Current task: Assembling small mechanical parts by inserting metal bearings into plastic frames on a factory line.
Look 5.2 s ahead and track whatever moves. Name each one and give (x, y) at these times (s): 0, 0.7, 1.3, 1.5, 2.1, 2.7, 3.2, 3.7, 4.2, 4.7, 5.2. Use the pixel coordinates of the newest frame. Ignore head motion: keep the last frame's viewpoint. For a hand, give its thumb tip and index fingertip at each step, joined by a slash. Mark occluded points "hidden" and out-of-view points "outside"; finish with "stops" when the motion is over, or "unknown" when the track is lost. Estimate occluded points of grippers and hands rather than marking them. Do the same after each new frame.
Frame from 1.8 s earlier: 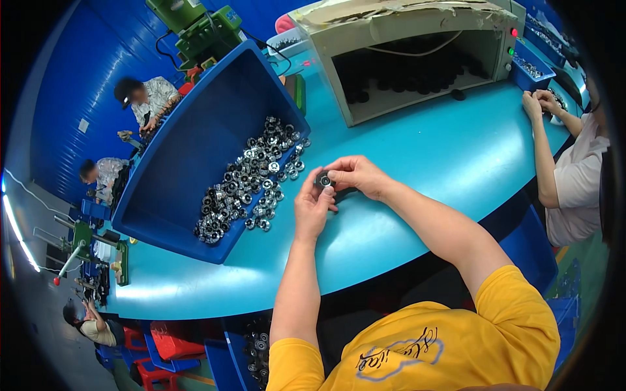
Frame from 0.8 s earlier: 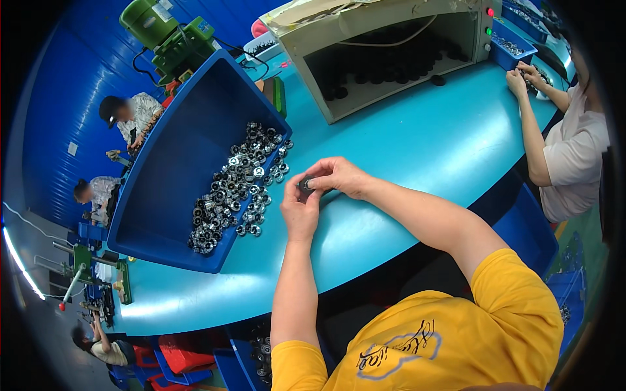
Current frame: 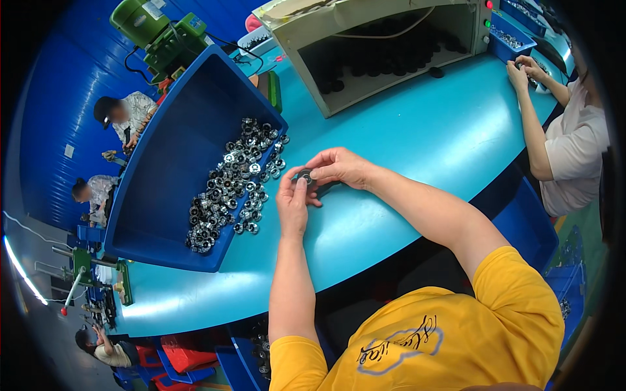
left hand: (304, 180)/(303, 169) (321, 183)/(304, 167) (320, 182)/(306, 167) (317, 182)/(303, 167) (311, 180)/(298, 167) (309, 182)/(295, 168) (312, 181)/(297, 167) (312, 180)/(297, 167) (312, 181)/(298, 167) stops
right hand: (313, 176)/(307, 169) (307, 182)/(304, 173) (306, 183)/(302, 171) (306, 181)/(300, 168) (301, 180)/(302, 172) (302, 183)/(296, 168) (300, 182)/(294, 168) (300, 178)/(297, 165) (300, 180)/(296, 166) (302, 182)/(294, 166) (308, 177)/(299, 159)

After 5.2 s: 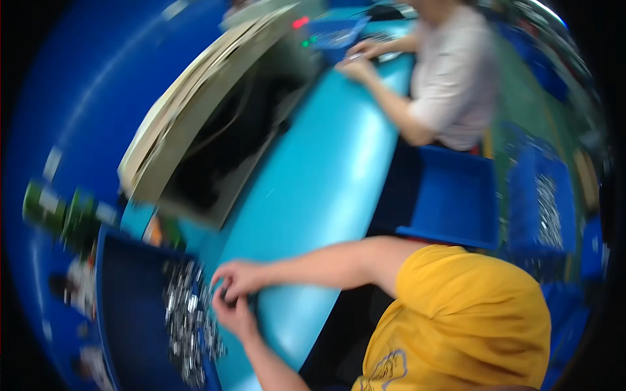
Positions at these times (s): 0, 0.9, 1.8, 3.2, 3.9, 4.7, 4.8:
black rubber tire ring: (284, 126) (284, 126) (290, 124) (225, 281) stops
left hand: (242, 287)/(226, 282) (211, 303)/(232, 289) (236, 389)/(231, 387) (227, 287)/(230, 282) (223, 290)/(226, 283) (219, 288)/(229, 284) (215, 290)/(225, 286)
right hand: (232, 288)/(219, 276) (224, 280)/(223, 279) (273, 150)/(269, 146) (227, 283)/(231, 283) (228, 287)/(234, 287) (236, 291)/(233, 284) (234, 290)/(233, 285)

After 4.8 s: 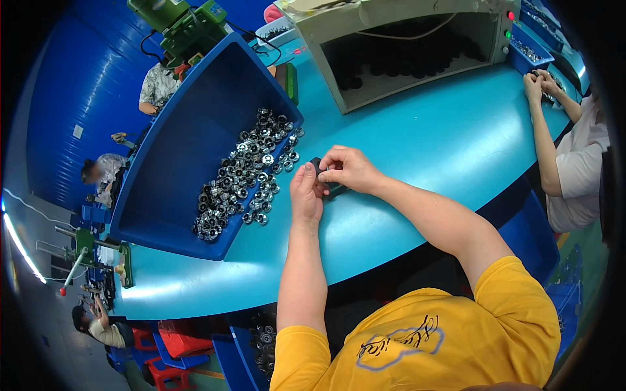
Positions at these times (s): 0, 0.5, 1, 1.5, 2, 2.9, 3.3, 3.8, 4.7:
black rubber tire ring: (317, 167) (264, 173) (304, 168) (313, 165) (315, 165) (318, 166) (316, 168) (317, 168) (333, 168)
chrome metal hub: hidden (296, 154) (330, 157) (324, 161) (325, 163) (319, 167) (317, 169) hidden hidden
left hand: (303, 164)/(315, 167) (262, 170)/(272, 170) (298, 163)/(308, 163) (306, 164)/(316, 164) (320, 165)/(319, 164) (320, 166)/(315, 158) (318, 165)/(316, 161) (317, 165)/(318, 154) (338, 174)/(328, 153)
right hand: (323, 177)/(325, 171) (302, 163)/(297, 152) (331, 168)/(327, 154) (328, 169)/(326, 158) (330, 170)/(332, 160) (328, 176)/(323, 162) (328, 177)/(323, 164) (326, 171)/(321, 161) (331, 166)/(331, 161)

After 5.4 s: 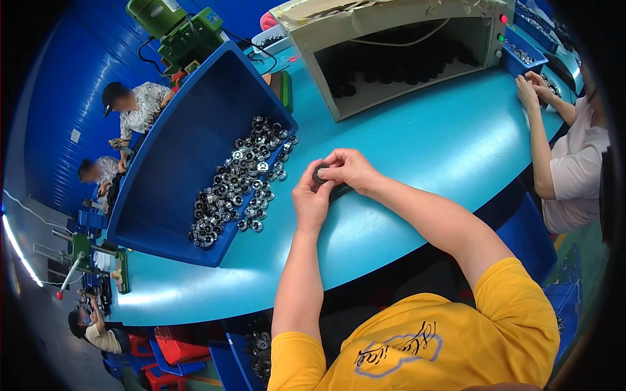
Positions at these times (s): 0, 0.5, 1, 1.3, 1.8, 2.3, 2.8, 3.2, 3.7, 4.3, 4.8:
black rubber tire ring: (321, 174) (317, 175) (316, 174) (315, 177) (316, 173) (288, 187) hidden hidden hidden hidden hidden
chrome metal hub: hidden (317, 175) (317, 174) (317, 173) (316, 173) (288, 184) hidden hidden hidden hidden hidden
left hand: (333, 180)/(323, 162) (328, 180)/(317, 162) (317, 175)/(315, 166) (319, 175)/(319, 170) (329, 180)/(317, 160) (304, 193)/(287, 187) (239, 327)/(229, 321) (275, 212)/(254, 196) (277, 205)/(270, 194) (411, 192)/(407, 191) (408, 212)/(404, 207)
right hand: (321, 173)/(323, 167) (324, 165)/(320, 169) (320, 169)/(318, 170) (321, 170)/(321, 168) (321, 162)/(321, 167) (324, 155)/(323, 162) (320, 166)/(325, 170) (321, 169)/(323, 171) (317, 172)/(318, 172) (345, 98)/(341, 95) (327, 52)/(326, 46)

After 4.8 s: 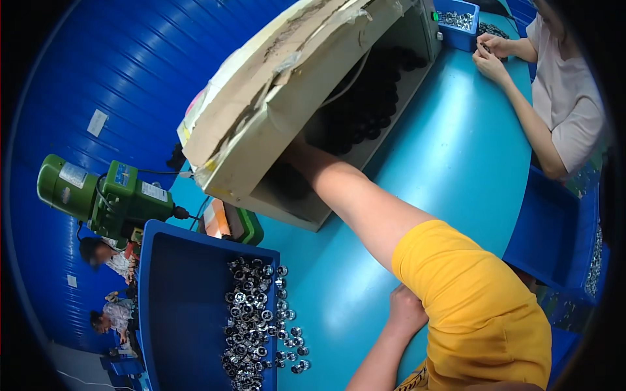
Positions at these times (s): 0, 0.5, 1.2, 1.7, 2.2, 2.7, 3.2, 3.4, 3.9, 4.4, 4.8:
black rubber tire ring: hidden hidden hidden (314, 280) (313, 312) (309, 314) (301, 309) (296, 312) (301, 315) (312, 312) (312, 317)
black rubber tire ring: hidden hidden (312, 225) (312, 225) (312, 225) (312, 225) (278, 235) (296, 249) (313, 276) stops
left hand: (434, 290)/(427, 285) (434, 280)/(431, 278) (436, 307)/(435, 310) (320, 317)/(320, 314) (314, 316)/(307, 303) (309, 320)/(310, 313) (304, 315)/(304, 308) (294, 320)/(298, 311) (298, 324)/(303, 317) (310, 321)/(315, 310) (306, 324)/(312, 315)
right hand: (261, 143)/(257, 136) (277, 172)/(274, 166) (320, 292)/(319, 287) (319, 288)/(302, 280) (321, 315)/(306, 299) (321, 315)/(318, 309) (281, 251)/(281, 236) (306, 258)/(302, 251) (312, 321)/(306, 312) (317, 323)/(324, 315) (322, 329)/(324, 317)

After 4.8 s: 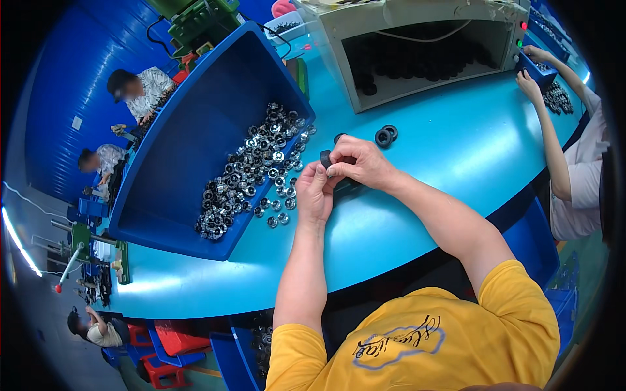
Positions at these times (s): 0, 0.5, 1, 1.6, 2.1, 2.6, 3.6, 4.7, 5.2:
black rubber tire ring: (327, 159) (334, 158) (329, 161) (320, 159) (325, 161) (303, 159) (327, 164) (326, 161) (333, 159)
chrome metal hub: hidden hidden hidden hidden hidden (313, 130) (333, 164) hidden (333, 160)
left hand: (316, 165)/(325, 163) (335, 167)/(336, 165) (330, 168)/(331, 167) (311, 163)/(319, 158) (311, 162)/(326, 162) (288, 162)/(302, 155) (314, 162)/(325, 156) (323, 163)/(323, 152) (337, 167)/(328, 145)
right hand: (331, 172)/(338, 164) (334, 158)/(341, 167) (335, 173)/(341, 165) (327, 174)/(330, 165) (331, 173)/(335, 168) (318, 136)/(311, 125) (337, 159)/(336, 155) (333, 168)/(329, 158) (338, 162)/(333, 151)

